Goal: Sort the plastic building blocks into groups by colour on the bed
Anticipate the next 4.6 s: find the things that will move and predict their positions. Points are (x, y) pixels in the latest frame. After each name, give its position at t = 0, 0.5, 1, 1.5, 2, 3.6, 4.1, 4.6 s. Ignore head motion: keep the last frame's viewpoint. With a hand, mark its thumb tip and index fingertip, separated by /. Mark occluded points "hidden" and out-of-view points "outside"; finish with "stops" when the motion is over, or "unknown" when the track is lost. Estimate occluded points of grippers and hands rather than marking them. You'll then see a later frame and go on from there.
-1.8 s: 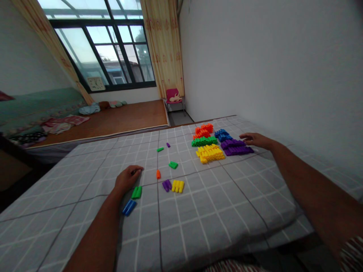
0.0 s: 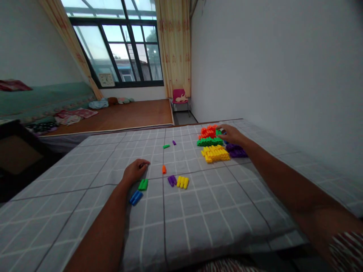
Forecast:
green single block: (166, 147) (166, 147) (166, 147) (183, 141) (200, 136) hidden hidden hidden
green double block: (143, 184) (143, 184) (143, 184) (143, 184) (143, 184) (180, 146) (196, 143) (195, 144)
orange single block: (164, 169) (164, 169) (164, 169) (164, 169) (164, 169) (164, 169) (164, 169) (176, 162)
right hand: (218, 137)/(214, 131) (215, 141)/(210, 135) (191, 151)/(187, 148) (164, 154)/(163, 149) (201, 139)/(197, 130) (182, 150)/(178, 144) (197, 145)/(192, 138) (173, 160)/(171, 155)

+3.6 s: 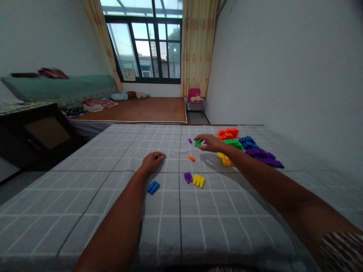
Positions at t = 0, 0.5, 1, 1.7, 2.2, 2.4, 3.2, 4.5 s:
green double block: (198, 144) (212, 143) stops
orange single block: (192, 158) (192, 158) (192, 158) (237, 126) (219, 131) (217, 134) hidden hidden
purple single block: (190, 141) (190, 141) (190, 141) (190, 141) (190, 141) (190, 141) (195, 148) hidden
right hand: (200, 148)/(196, 141) (213, 146)/(208, 138) (188, 156)/(187, 152) (232, 130)/(231, 127) (216, 138)/(215, 134) (216, 139)/(216, 135) (193, 154)/(190, 150) (273, 141)/(271, 138)

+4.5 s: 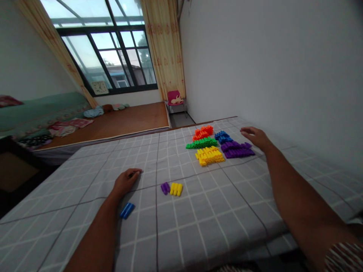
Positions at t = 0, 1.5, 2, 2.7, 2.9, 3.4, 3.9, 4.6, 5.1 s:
purple double block: (165, 188) (173, 172) (241, 137) hidden hidden hidden hidden hidden hidden
yellow triple block: (176, 189) (176, 189) (176, 189) (176, 189) (176, 189) (186, 181) (225, 141) hidden hidden
blue double block: (127, 211) (127, 211) (127, 211) (127, 211) (127, 211) (127, 211) (127, 211) (127, 211) (143, 201)
right hand: (240, 134)/(240, 131) (176, 177)/(170, 173) (237, 141)/(235, 137) (234, 139)/(230, 134) (194, 174)/(185, 173) (191, 186)/(183, 178) (227, 145)/(223, 137) (178, 175)/(173, 171) (144, 206)/(144, 202)

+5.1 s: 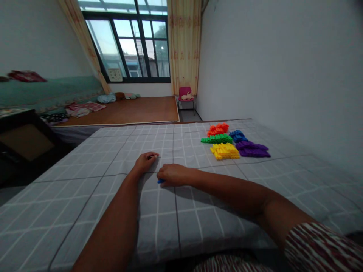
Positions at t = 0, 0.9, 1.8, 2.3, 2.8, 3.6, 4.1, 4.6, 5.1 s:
blue double block: (161, 181) (218, 146) hidden hidden hidden hidden hidden hidden hidden
pile of yellow blocks: (225, 151) (225, 151) (225, 151) (225, 151) (225, 151) (225, 151) (227, 146) (202, 153) (158, 163)
pile of green blocks: (219, 139) (219, 139) (219, 139) (219, 139) (219, 139) (219, 139) (219, 139) (198, 141) (170, 151)
pile of blue blocks: (238, 136) (238, 136) (238, 136) (238, 136) (238, 136) (238, 136) (233, 136) (219, 149) (175, 149)
left hand: (158, 157)/(159, 156) (157, 157)/(157, 157) (156, 157)/(156, 157) (150, 157)/(149, 154) (157, 155)/(155, 152) (248, 156)/(253, 149) (239, 157)/(237, 152) (213, 165)/(211, 162) (170, 171)/(174, 167)
right hand: (162, 185)/(162, 182) (217, 153)/(213, 146) (247, 136)/(244, 130) (273, 140)/(269, 141) (268, 132)/(259, 136) (252, 126)/(242, 130) (234, 130)/(231, 132) (202, 141)/(202, 142) (182, 141)/(177, 142)

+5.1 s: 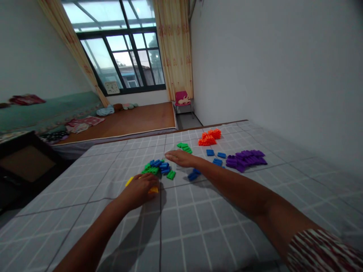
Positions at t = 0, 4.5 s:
pile of yellow blocks: (142, 185) (140, 195)
pile of purple blocks: (246, 159) (175, 178)
pile of orange blocks: (210, 138) (155, 166)
left hand: (156, 192)/(161, 187) (147, 158)/(145, 160)
right hand: (167, 158)/(164, 158) (149, 161)/(149, 165)

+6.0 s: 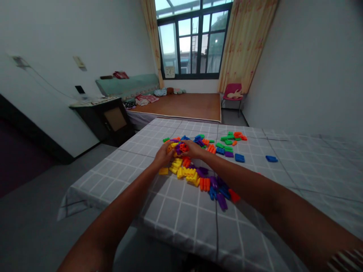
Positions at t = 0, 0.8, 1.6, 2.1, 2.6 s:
pile of yellow blocks: (181, 170) (181, 170) (165, 162) (155, 161) (150, 157)
left hand: (173, 150)/(174, 142) (214, 189)/(225, 182) (220, 208)/(228, 198) (189, 168)/(196, 166) (190, 160)/(194, 159)
right hand: (181, 156)/(178, 143) (275, 192)/(259, 168) (238, 146)/(235, 140) (209, 136)/(210, 135) (225, 144)/(225, 143)

